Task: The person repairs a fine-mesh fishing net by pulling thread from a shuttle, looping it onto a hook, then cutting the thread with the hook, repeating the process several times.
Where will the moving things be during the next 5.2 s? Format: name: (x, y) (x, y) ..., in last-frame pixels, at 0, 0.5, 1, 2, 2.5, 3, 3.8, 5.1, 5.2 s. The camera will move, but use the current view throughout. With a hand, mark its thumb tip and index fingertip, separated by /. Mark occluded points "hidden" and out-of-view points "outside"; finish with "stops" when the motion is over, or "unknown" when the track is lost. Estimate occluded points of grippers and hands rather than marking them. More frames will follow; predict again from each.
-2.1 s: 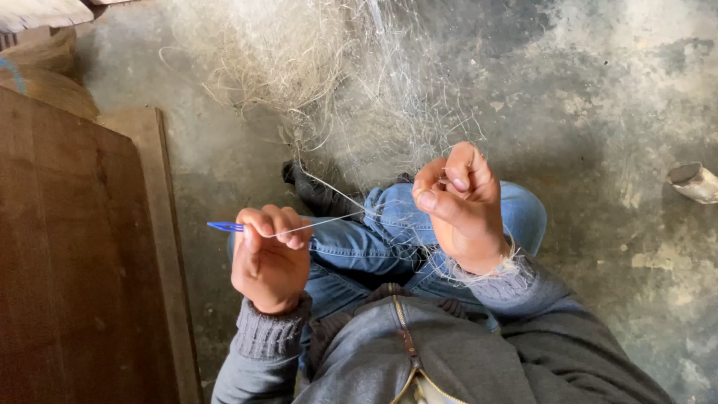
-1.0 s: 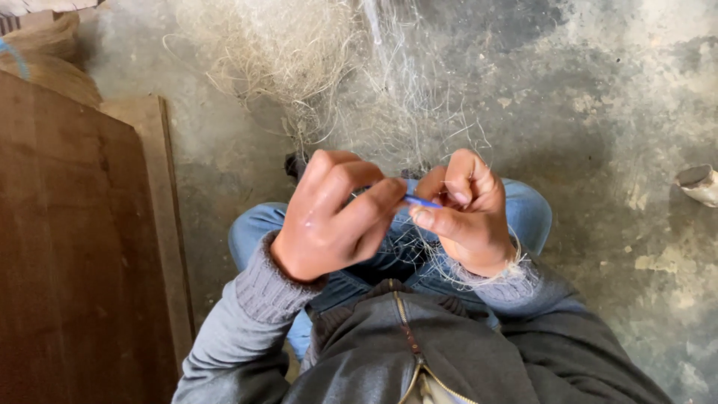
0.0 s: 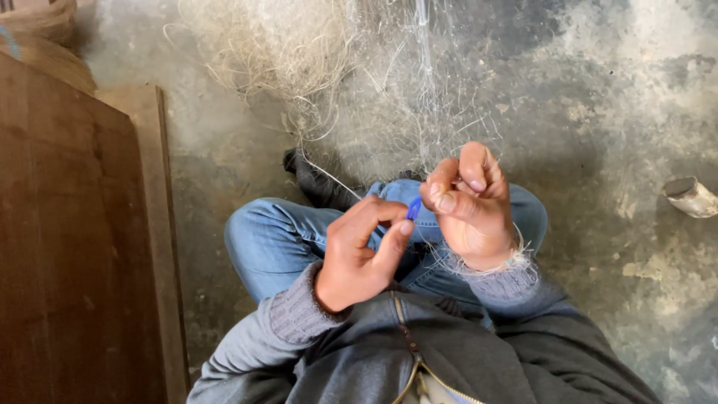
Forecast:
blue plastic netting shuttle: (408, 215) (405, 214) (316, 247) (398, 269) (409, 203) (425, 228) (171, 319) (413, 184) (412, 188)
fine-mesh translucent fishing net: (429, 101) (423, 102) (424, 105) (435, 106) (440, 106) (423, 104) (445, 105) (433, 100) (433, 100)
left hand: (409, 224)/(414, 220) (406, 228)/(408, 186) (322, 247)/(330, 226) (398, 279)/(415, 248) (412, 206)/(431, 191) (422, 242)/(435, 219) (150, 341)/(142, 329) (414, 193)/(421, 177) (417, 201)/(421, 182)
right hand: (437, 202)/(479, 187) (430, 208)/(470, 189) (434, 209)/(467, 189) (419, 228)/(466, 207) (424, 239)/(466, 216) (459, 239)/(451, 220) (449, 195)/(486, 195) (442, 205)/(479, 203) (438, 211)/(476, 207)

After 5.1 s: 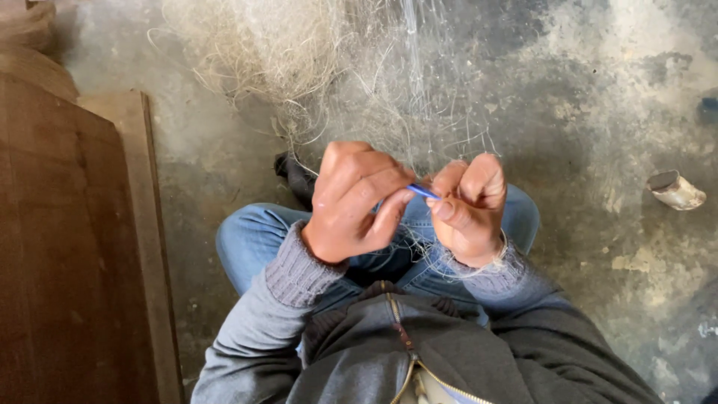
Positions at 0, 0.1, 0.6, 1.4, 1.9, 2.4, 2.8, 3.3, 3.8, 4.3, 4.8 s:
blue plastic netting shuttle: (406, 185) (406, 190) (312, 304) (426, 352) (493, 380) stops
small metal nail clipper: hidden hidden hidden hidden hidden hidden (371, 230) (439, 189) (444, 175) (450, 178) (454, 181)
fine-mesh translucent fishing net: (424, 101) (424, 101) (426, 103) (452, 109) (468, 108) (468, 103) (476, 101) (474, 104) (471, 105) (478, 108) (488, 110)
left hand: (409, 195)/(415, 179) (411, 202)/(415, 183) (332, 316)/(332, 306) outside (355, 262)/(360, 264) (364, 250)/(363, 255) (375, 236)/(375, 230) (451, 197)/(443, 167) (454, 179)/(443, 153) (456, 183)/(447, 159) (460, 191)/(447, 160)
right hand: (436, 205)/(472, 202) (433, 212)/(469, 206) (452, 192)/(477, 188) (479, 210)/(512, 204) (484, 177)/(525, 184) (478, 176)/(517, 181) (494, 170)/(535, 172) (474, 179)/(516, 190) (465, 175)/(505, 187) (466, 174)/(506, 191) (480, 181)/(524, 189)

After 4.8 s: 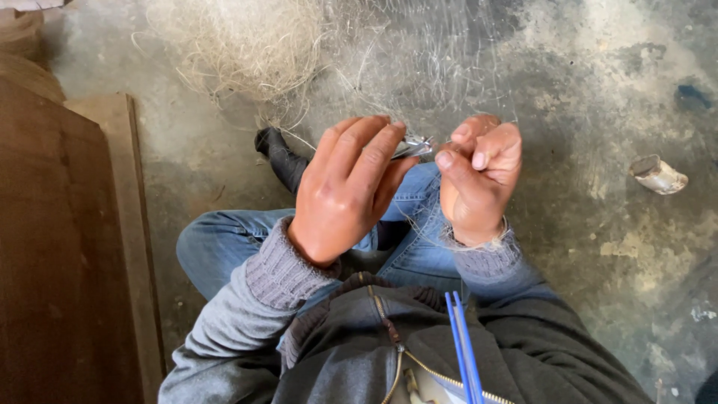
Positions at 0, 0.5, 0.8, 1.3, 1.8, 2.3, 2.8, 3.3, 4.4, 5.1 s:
small metal nail clipper: (408, 148) (427, 145) (424, 142) (420, 142) (388, 140) hidden hidden hidden hidden hidden
left hand: (415, 159)/(399, 128) (426, 154)/(415, 123) (422, 150)/(415, 121) (411, 141)/(416, 120) (390, 150)/(381, 125) (342, 245)/(339, 235) (339, 242)/(338, 232) (360, 198)/(359, 193) (419, 159)/(420, 163) (337, 242)/(339, 227)
right hand: (442, 155)/(483, 160) (443, 157)/(484, 164) (440, 156)/(479, 165) (438, 155)/(475, 165) (436, 164)/(475, 162) (520, 135)/(502, 146) (524, 134)/(508, 140) (512, 142)/(496, 142) (446, 175)/(473, 157) (455, 167)/(483, 149)

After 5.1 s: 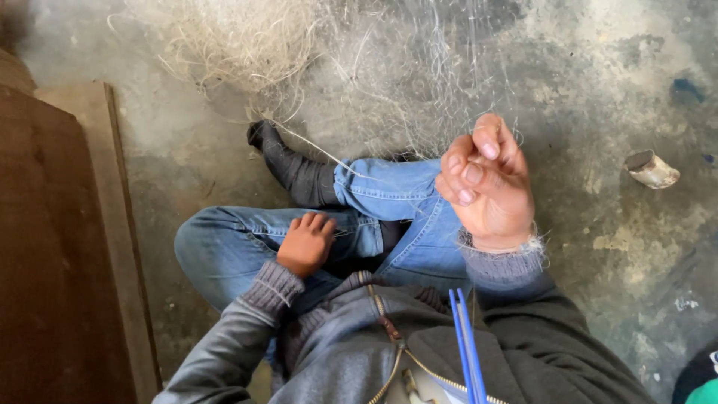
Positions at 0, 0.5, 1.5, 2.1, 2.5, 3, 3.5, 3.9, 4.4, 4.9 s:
small metal nail clipper: hidden hidden (389, 226) (381, 218) (383, 222) (375, 215) (374, 211) (337, 182) (387, 211) (389, 210)
left hand: (331, 239)/(334, 224) (329, 249)/(330, 239) (421, 206)/(430, 180) (395, 191)/(412, 196) (395, 201)/(431, 193) (403, 197)/(413, 202) (408, 196)/(411, 203) (345, 196)/(340, 183) (397, 226)/(381, 193) (400, 221)/(390, 197)
right hand: (463, 172)/(492, 153) (457, 179)/(483, 163) (446, 188)/(480, 173) (435, 201)/(477, 180) (430, 206)/(473, 182) (427, 207)/(469, 182) (424, 204)/(469, 179) (422, 199)/(473, 189) (424, 197)/(478, 193) (426, 199)/(478, 196)

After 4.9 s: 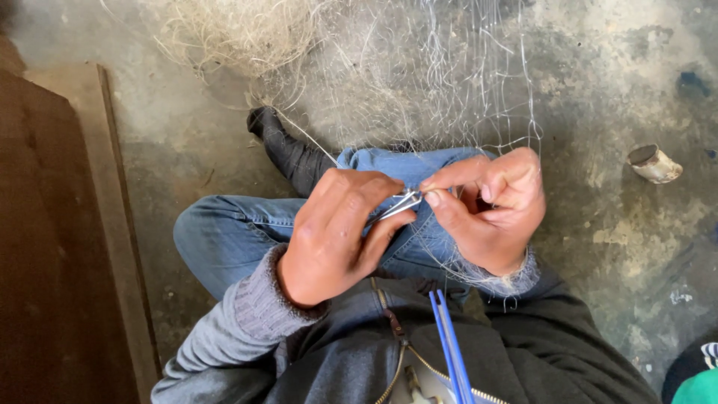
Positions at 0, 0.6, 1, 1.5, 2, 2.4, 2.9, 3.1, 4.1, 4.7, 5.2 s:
blue plastic netting shuttle: (452, 353) (452, 353) (452, 353) (452, 353) (452, 353) (452, 353) (452, 353) (452, 353) (452, 353) (452, 353) (408, 207)
small metal nail clipper: (398, 204) (395, 204) (393, 201) (391, 200) (378, 198) (391, 185) (395, 186) (394, 185) hidden hidden hidden
fine-mesh translucent fishing net: (466, 90) (462, 91) (460, 91) (459, 92) (460, 93) (448, 95) (442, 95) (442, 94) (461, 83) (459, 78) (478, 79)
left hand: (410, 216)/(400, 191) (407, 213)/(399, 191) (403, 210)/(397, 191) (400, 209)/(397, 192) (390, 206)/(383, 186) (375, 194)/(387, 166) (382, 195)/(389, 165) (381, 194)/(391, 166) (348, 234)/(346, 231) (369, 241)/(370, 234) (386, 210)/(421, 184)
right hand: (436, 193)/(491, 191) (431, 192)/(487, 191) (427, 195)/(485, 190) (425, 195)/(483, 193) (425, 194)/(483, 192) (423, 182)/(464, 212) (420, 177)/(460, 215) (421, 177)/(462, 223) (518, 181)/(495, 157) (534, 177)/(515, 155) (529, 169)/(508, 169)

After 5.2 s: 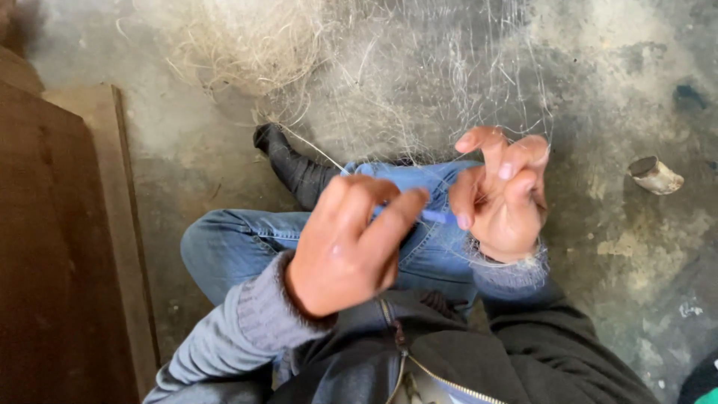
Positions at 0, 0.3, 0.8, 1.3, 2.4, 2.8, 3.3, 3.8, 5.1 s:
blue plastic netting shuttle: (409, 213) (431, 184) (431, 181) (310, 16) (321, 55) (531, 229) (413, 122) (441, 155) (241, 21)
fine-mesh translucent fishing net: (473, 90) (474, 91) (470, 91) (492, 95) (493, 106) (480, 96) (465, 92) (445, 93) (476, 97)
left hand: (388, 215)/(421, 189) (421, 192)/(431, 175) (457, 187)/(462, 177) outside (338, 56)/(328, 48) (571, 239)/(583, 244) (410, 105)/(437, 98) (446, 160)/(444, 149) (241, 24)/(240, 12)
right hand: (525, 174)/(506, 175) (520, 180)/(502, 181) (504, 169)/(490, 173) (547, 175)/(516, 176) (476, 168)/(513, 170) (510, 227)/(486, 180) (465, 182)/(495, 178) (467, 187)/(489, 178) (516, 177)/(502, 178)

